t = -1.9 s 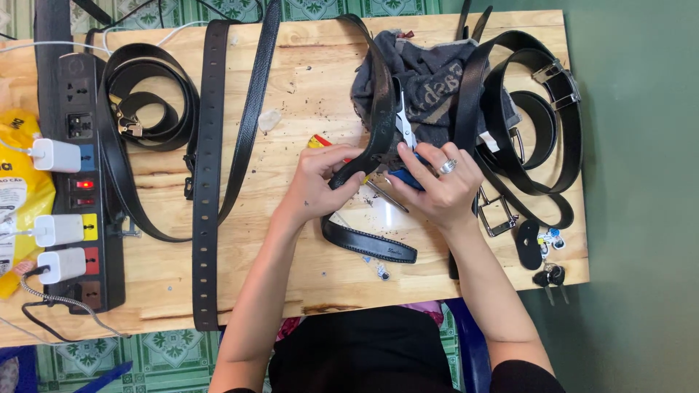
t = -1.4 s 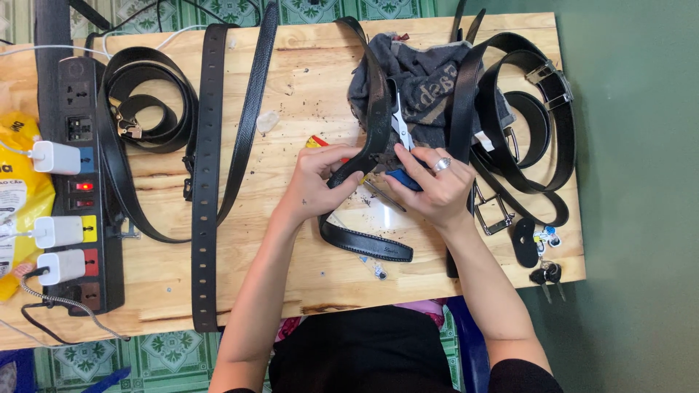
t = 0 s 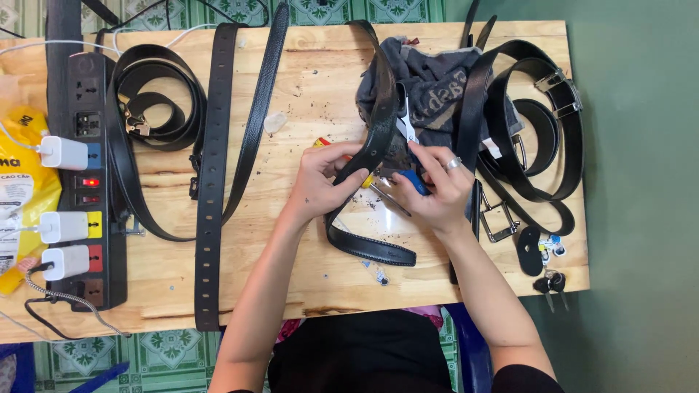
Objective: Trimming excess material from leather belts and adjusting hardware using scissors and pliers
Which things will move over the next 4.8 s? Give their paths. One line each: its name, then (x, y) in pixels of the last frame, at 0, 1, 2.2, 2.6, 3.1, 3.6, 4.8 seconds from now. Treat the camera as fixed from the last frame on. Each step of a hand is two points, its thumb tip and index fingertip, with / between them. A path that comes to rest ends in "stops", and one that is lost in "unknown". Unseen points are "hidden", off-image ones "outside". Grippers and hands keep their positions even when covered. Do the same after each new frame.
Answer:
black leather belt strap: (369, 156) (346, 158) (337, 166) (345, 173) (350, 174) (359, 172) (314, 164)
left hand: (367, 172)/(376, 152) (355, 154)/(346, 113) (341, 140)/(346, 123) (352, 158)/(358, 143) (358, 163)/(365, 141) (368, 169)/(362, 128) (314, 136)/(311, 108)
right hand: (394, 171)/(409, 142) (383, 177)/(392, 157) (384, 173)/(384, 173) (383, 173)/(383, 174) (381, 178)/(379, 178) (374, 186)/(371, 180) (346, 230)/(353, 229)

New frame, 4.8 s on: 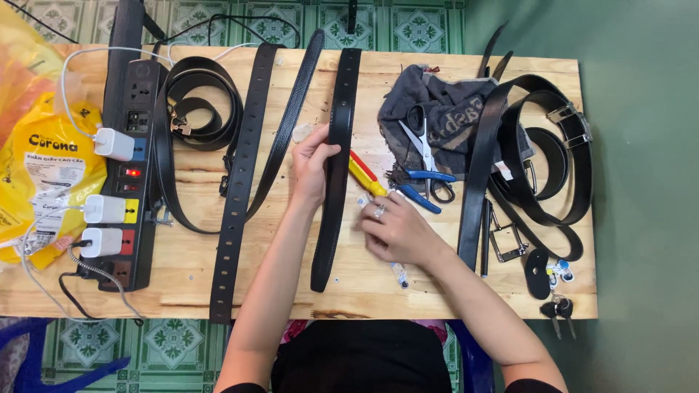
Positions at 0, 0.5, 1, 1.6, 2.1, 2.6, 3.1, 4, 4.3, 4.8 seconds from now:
black leather belt strap: (337, 170) (339, 171) (340, 171) (341, 172) (365, 180) (391, 191) (387, 191) stops
clear plastic ruler: (394, 265) (393, 250) (386, 242) (373, 229) (408, 211) (408, 205) (395, 212) (373, 207) (365, 212) (375, 208)
left hand: (340, 145)/(339, 120) (342, 146)/(343, 120) (344, 148)/(345, 123) (347, 151)/(347, 123) (373, 172)/(373, 136) (398, 207)/(406, 152) (393, 191)/(397, 157) (379, 161)/(388, 138) (368, 162)/(374, 128) (370, 166)/(371, 127)
right hand: (363, 233)/(369, 232) (369, 215)/(364, 216) (368, 216)/(368, 216) (364, 229)/(370, 226) (417, 191)/(414, 185) (417, 178)/(421, 166) (393, 190)/(396, 175) (385, 197)/(386, 189) (386, 196)/(389, 195) (386, 199)/(388, 205)

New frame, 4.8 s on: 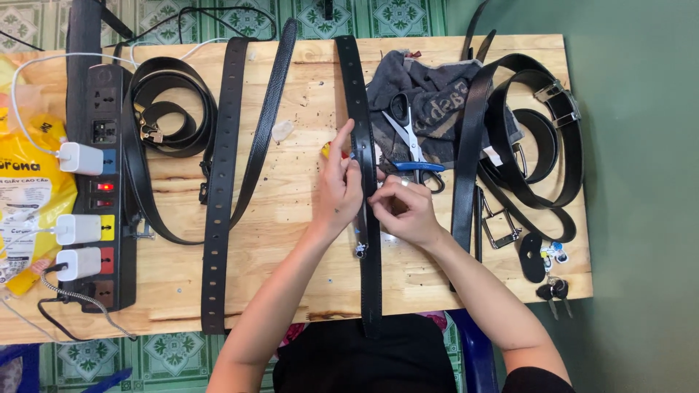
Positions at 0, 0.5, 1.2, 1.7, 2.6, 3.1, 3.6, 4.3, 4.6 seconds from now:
black leather belt strap: (368, 188) (367, 184) (352, 184) (356, 185) (368, 185) stops
clear plastic ruler: (357, 210) (357, 213) (345, 219) (343, 235) (355, 237) (356, 234) stops
left hand: (351, 164)/(348, 123) (350, 166)/(335, 124) (347, 176)/(355, 157) (355, 199)/(363, 176) (359, 201)/(352, 186) (358, 195)/(353, 181) stops
right hand: (370, 198)/(372, 204) (369, 203)/(370, 209) (357, 216)/(358, 216) (365, 203)/(367, 191) (372, 198)/(372, 178) (372, 195)/(372, 174) (372, 194)/(371, 174) (367, 204)/(370, 170) (365, 203)/(370, 165)

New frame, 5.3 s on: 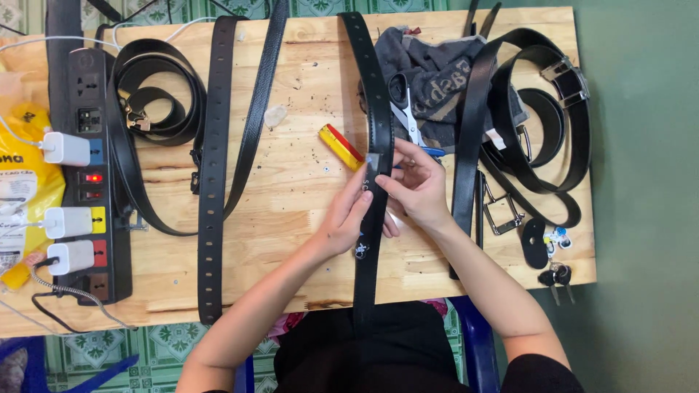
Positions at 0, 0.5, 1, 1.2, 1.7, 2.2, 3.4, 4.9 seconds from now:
black leather belt strap: (381, 171) (367, 170) (361, 172) (358, 169) (358, 165) (358, 165) (358, 167) (348, 165)
clear plastic ruler: (366, 205) (355, 204) (347, 201) (347, 201) (352, 203) (350, 202) (349, 202) (339, 206)
left hand: (368, 190)/(378, 152) (359, 188)/(364, 157) (353, 181)/(354, 146) (350, 181)/(352, 147) (349, 187)/(336, 145) (347, 185)/(334, 140) (344, 182)/(333, 138) (341, 184)/(337, 158)
right hand: (377, 178)/(389, 138) (381, 173)/(391, 131) (390, 160)/(385, 152) (382, 167)/(379, 134) (363, 182)/(373, 136) (363, 182)/(374, 137) (364, 183)/(375, 137) (381, 164)/(372, 160)

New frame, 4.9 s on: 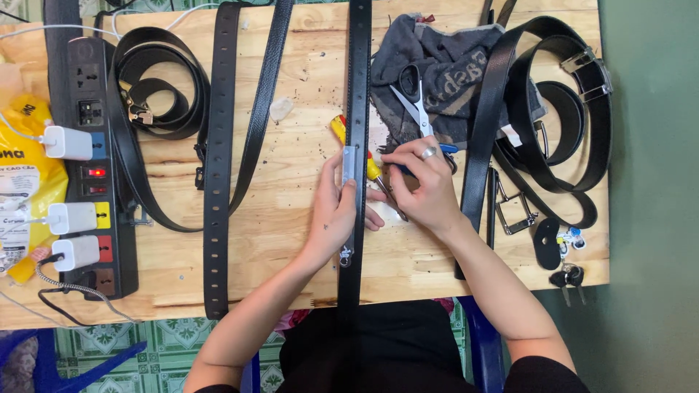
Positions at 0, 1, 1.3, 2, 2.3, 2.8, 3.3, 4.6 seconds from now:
black leather belt strap: (357, 162) (356, 175) (359, 177) (359, 180) (358, 174) (356, 155) (352, 133) (353, 127)
clear plastic ruler: (347, 204) (345, 212) (350, 213) (352, 215) (349, 211) (345, 197) (338, 180) (340, 163)
black pen: (491, 209) (491, 209) (491, 209) (514, 196) (517, 201) (515, 193) (514, 184) (385, 171)
black pen cap: hidden hidden hidden (505, 180) (506, 180) (496, 172) (487, 165) (487, 165)
left hand: (349, 182)/(345, 154) (351, 182)/(357, 175) (354, 177)/(362, 173) (353, 185)/(358, 175) (351, 181)/(358, 173) (350, 178)/(355, 175) (345, 171)/(341, 144) (342, 169)/(341, 140)
right hand: (392, 163)/(382, 159) (490, 155)/(485, 140) (599, 257)/(569, 228) (509, 201)/(519, 197) (510, 199)/(518, 191) (530, 215)/(512, 204) (515, 183)/(504, 175) (357, 155)/(355, 158)

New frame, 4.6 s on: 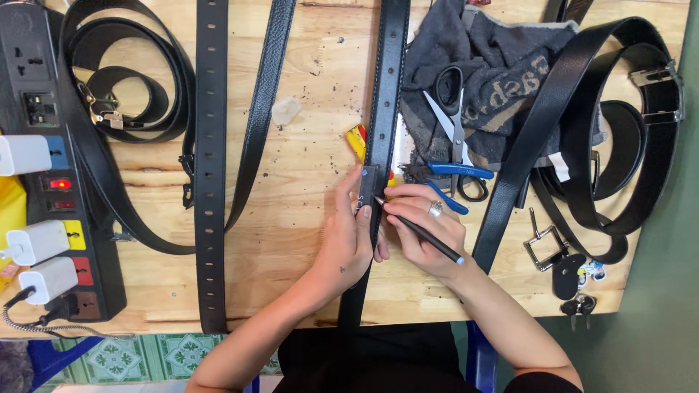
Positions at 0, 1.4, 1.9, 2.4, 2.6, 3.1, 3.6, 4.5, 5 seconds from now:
black leather belt strap: (379, 153) (365, 192) (365, 222) stops
clear plastic ruler: (365, 213) (337, 304) (342, 311) (324, 306) (326, 299) (317, 382) stops
black pen: (421, 231) (542, 321) (585, 383) (566, 319) (546, 302) (545, 306) (539, 286) (459, 280) (459, 291)
black pen cap: (522, 193) (522, 193) (522, 193) (522, 193) (522, 193) (522, 193) (522, 193) (372, 178) (395, 206)
left hand: (364, 207)/(363, 168) (343, 215)/(341, 184) (340, 211)/(325, 186) (321, 208)/(309, 181) (326, 208)/(325, 191) (366, 243)/(365, 229) (385, 258)/(403, 251) (374, 242)/(391, 239) (409, 277)/(424, 275)
right hand: (388, 210)/(384, 209) (490, 245)/(479, 237) (562, 307)/(559, 290) (530, 256)/(540, 260) (524, 241)/(526, 249) (525, 247)/(527, 257) (524, 234)/(523, 239) (452, 254)/(427, 222) (486, 239)/(427, 216)

